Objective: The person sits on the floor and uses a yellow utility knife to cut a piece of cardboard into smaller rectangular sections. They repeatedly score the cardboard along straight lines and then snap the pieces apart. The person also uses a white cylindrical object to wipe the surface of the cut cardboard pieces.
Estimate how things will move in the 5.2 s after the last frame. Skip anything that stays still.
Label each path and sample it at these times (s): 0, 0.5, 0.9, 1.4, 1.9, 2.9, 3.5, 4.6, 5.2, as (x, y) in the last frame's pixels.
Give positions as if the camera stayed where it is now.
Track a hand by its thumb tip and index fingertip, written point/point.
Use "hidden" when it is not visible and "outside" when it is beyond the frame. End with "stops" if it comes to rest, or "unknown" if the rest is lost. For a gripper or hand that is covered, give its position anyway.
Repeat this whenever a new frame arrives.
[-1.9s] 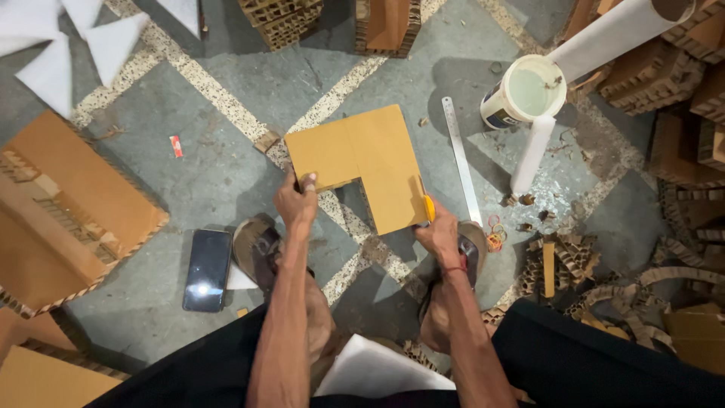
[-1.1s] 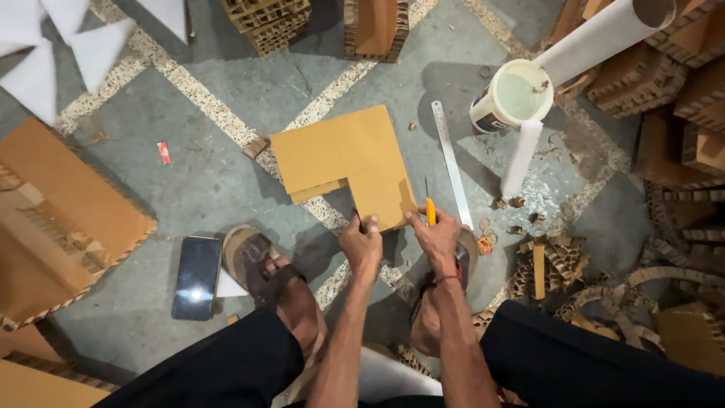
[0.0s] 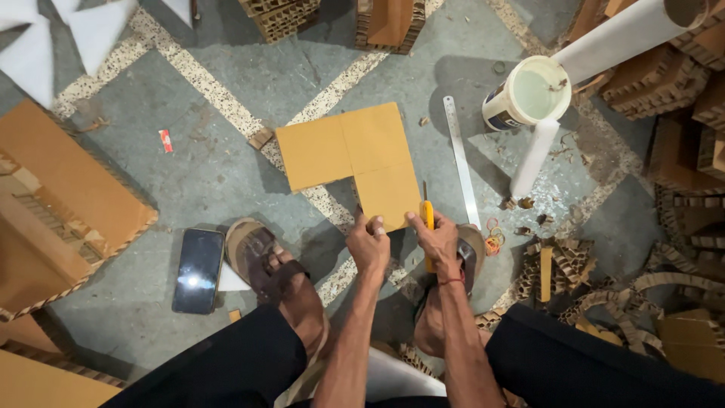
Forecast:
yellow utility knife: (427, 216) (434, 213) (441, 189) (363, 145) (354, 135) (358, 153) (375, 214) (366, 142) (365, 140)
left hand: (379, 218)/(375, 214) (380, 216)/(367, 205) (355, 177)/(307, 103) (340, 183)/(316, 109) (341, 181)/(316, 111) (339, 182)/(316, 111) (342, 186)/(316, 113) (342, 187)/(341, 124) (339, 190)/(342, 126)
right hand: (410, 214)/(416, 220) (416, 211)/(421, 213) (438, 193)/(432, 184) (362, 160)/(368, 132) (356, 148)/(354, 122) (365, 163)/(356, 143) (379, 223)/(369, 199) (367, 151)/(369, 129) (366, 150)/(367, 127)

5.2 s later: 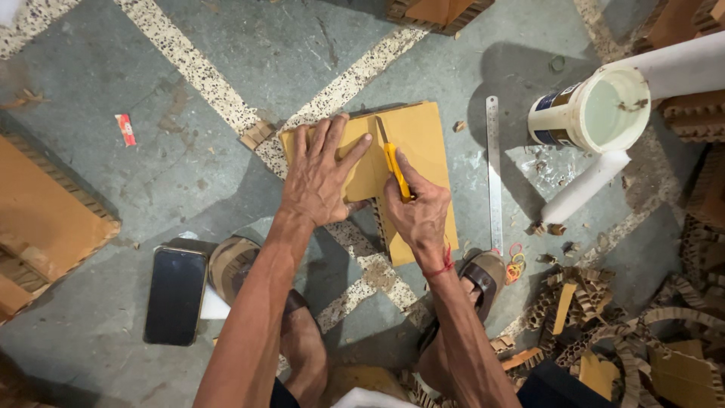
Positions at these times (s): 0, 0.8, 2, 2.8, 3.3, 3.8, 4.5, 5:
yellow utility knife: (395, 165) (396, 165) (386, 140) (391, 159) (383, 132) (386, 149) (382, 133) (385, 149)
right hand: (395, 178)/(400, 150) (397, 177)/(400, 148) (386, 151)/(384, 124) (389, 168)/(391, 141) (380, 143)/(380, 116) (384, 158)/(384, 129) (379, 147)/(381, 117) (385, 161)/(385, 135)

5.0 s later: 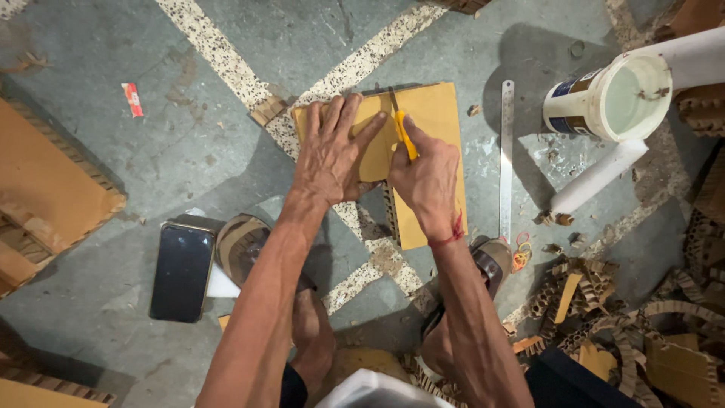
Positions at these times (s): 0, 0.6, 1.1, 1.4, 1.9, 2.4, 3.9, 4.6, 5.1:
yellow utility knife: (403, 131) (405, 135) (401, 112) (405, 134) (399, 125) (408, 141) (418, 208) (424, 243) (429, 268)
right hand: (403, 144)/(404, 116) (405, 145)/(405, 117) (401, 126)/(403, 97) (403, 147)/(405, 117) (399, 140)/(401, 111) (408, 152)/(407, 121) (419, 217)/(420, 190) (423, 252)/(427, 226) (427, 278)/(430, 251)

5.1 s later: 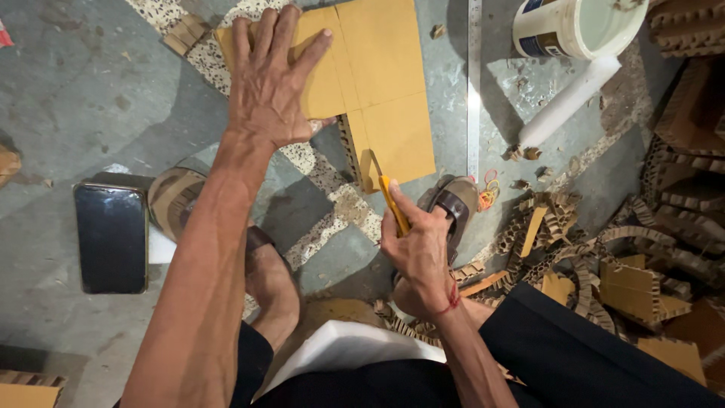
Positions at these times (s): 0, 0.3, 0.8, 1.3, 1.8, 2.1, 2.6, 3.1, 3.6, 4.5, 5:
yellow utility knife: (392, 202) (396, 215) (396, 222) (402, 226) (400, 130) (362, 64) (354, 50) (357, 63) (371, 143) (377, 199) (395, 232)
left hand: (325, 124)/(326, 32) (326, 125)/(325, 34) (323, 124)/(325, 30) (320, 128)/(322, 32) (320, 126)/(323, 32) (310, 119)/(324, 30) (316, 123)/(323, 28) (326, 113)/(326, 26) (322, 120)/(324, 31) (321, 118)/(324, 30) (326, 123)/(322, 29)
right hand: (391, 212)/(392, 184) (393, 225)/(395, 195) (395, 233)/(396, 207) (408, 244)/(404, 216) (393, 141)/(412, 104) (361, 76)/(365, 36) (353, 63)/(350, 25) (361, 81)/(356, 40) (374, 156)/(369, 123) (378, 221)/(384, 196) (390, 239)/(401, 224)

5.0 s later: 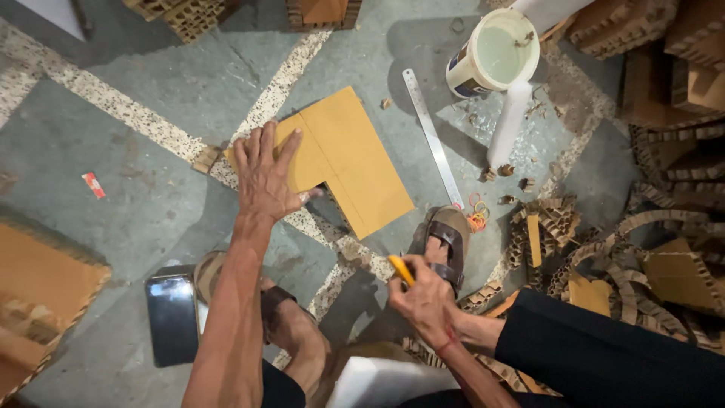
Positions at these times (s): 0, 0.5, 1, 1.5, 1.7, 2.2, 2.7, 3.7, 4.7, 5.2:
yellow utility knife: (400, 269) (418, 222) (371, 171) (326, 147) (325, 145) (331, 164) (360, 228) (345, 157) (343, 154) (339, 145)
L-shaped tan cardboard piece: (326, 160) (338, 167) (310, 166) (312, 169) (311, 169) (313, 170) stops
left hand: (319, 195)/(297, 132) (356, 208)/(283, 161) (350, 253)/(319, 190) (336, 248)/(322, 190) (335, 245)/(322, 190) (340, 250)/(323, 190) (341, 246)/(327, 190) (349, 245)/(342, 181) (351, 242)/(341, 178) (353, 247)/(342, 188)
right hand: (397, 275)/(403, 260) (404, 202)/(410, 190) (369, 186)/(376, 156) (327, 161)/(323, 135) (328, 161)/(324, 133) (335, 183)/(329, 160) (366, 242)/(362, 215) (345, 170)/(345, 141) (344, 169)/(343, 140) (341, 159)/(339, 131)

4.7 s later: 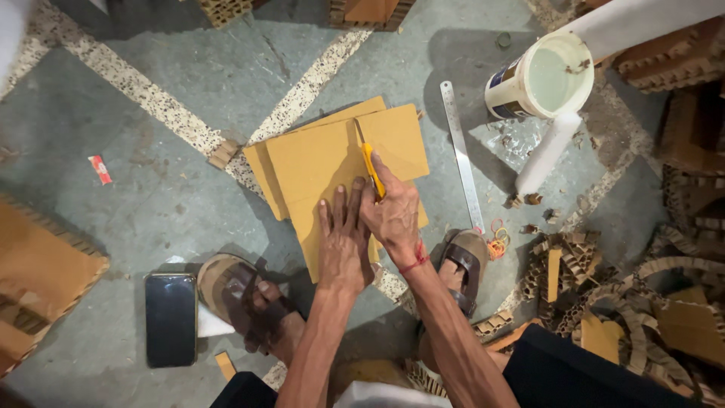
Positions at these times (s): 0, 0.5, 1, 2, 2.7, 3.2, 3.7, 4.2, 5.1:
yellow utility knife: (372, 167) (369, 156) (368, 146) (376, 177) (381, 204) (378, 221) (390, 193) (373, 158) (395, 263)
right hand: (371, 182)/(374, 151) (369, 171)/(370, 142) (371, 165)/(369, 132) (379, 193)/(376, 165) (381, 219)/(380, 190) (384, 239)/(383, 213) (385, 208)/(394, 177) (373, 175)/(375, 146) (394, 258)/(403, 248)

